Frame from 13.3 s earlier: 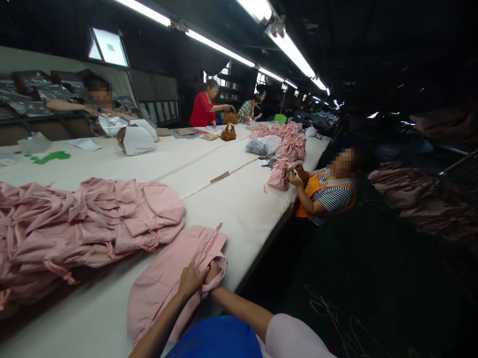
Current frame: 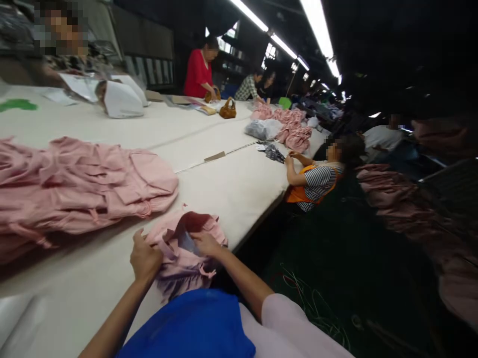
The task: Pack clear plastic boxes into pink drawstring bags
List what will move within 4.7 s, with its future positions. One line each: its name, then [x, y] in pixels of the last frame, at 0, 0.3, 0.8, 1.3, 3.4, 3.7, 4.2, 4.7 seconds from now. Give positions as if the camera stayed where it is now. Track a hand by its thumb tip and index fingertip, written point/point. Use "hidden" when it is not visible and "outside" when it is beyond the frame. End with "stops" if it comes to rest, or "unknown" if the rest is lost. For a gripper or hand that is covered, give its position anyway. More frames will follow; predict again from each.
pink drawstring bag: [185, 254] [175, 254] [157, 248] [175, 239] [179, 237] [180, 238] [179, 242] [178, 242]
clear plastic box with blue seal: [190, 244] [179, 241] [175, 243] [191, 224] [176, 234] stops
left hand: [165, 241]/[144, 230] [141, 249]/[122, 236] [185, 242]/[171, 225] [194, 236]/[195, 225] [85, 208]/[94, 207] [141, 233]/[112, 223] [143, 239]/[146, 235] [143, 238]/[147, 234]
right hand: [194, 239]/[190, 234] [200, 222]/[203, 220] [185, 213]/[186, 223] [202, 197]/[202, 203] [156, 273]/[169, 270] [154, 283]/[131, 277] [149, 234]/[143, 228] [147, 230]/[143, 231]

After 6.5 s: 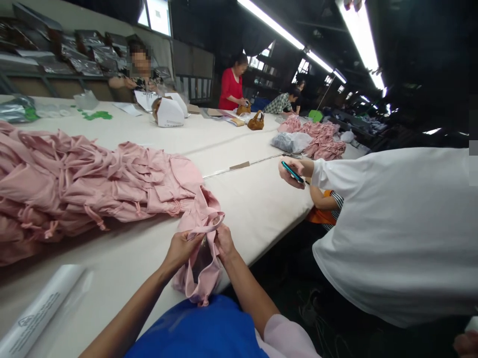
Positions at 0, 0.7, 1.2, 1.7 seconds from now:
pink drawstring bag: [200, 249] [202, 249] [219, 229] [230, 216]
left hand: [206, 234]/[198, 243] [188, 230]/[188, 235] unknown
right hand: [212, 220]/[212, 222] [225, 220]/[223, 224] unknown

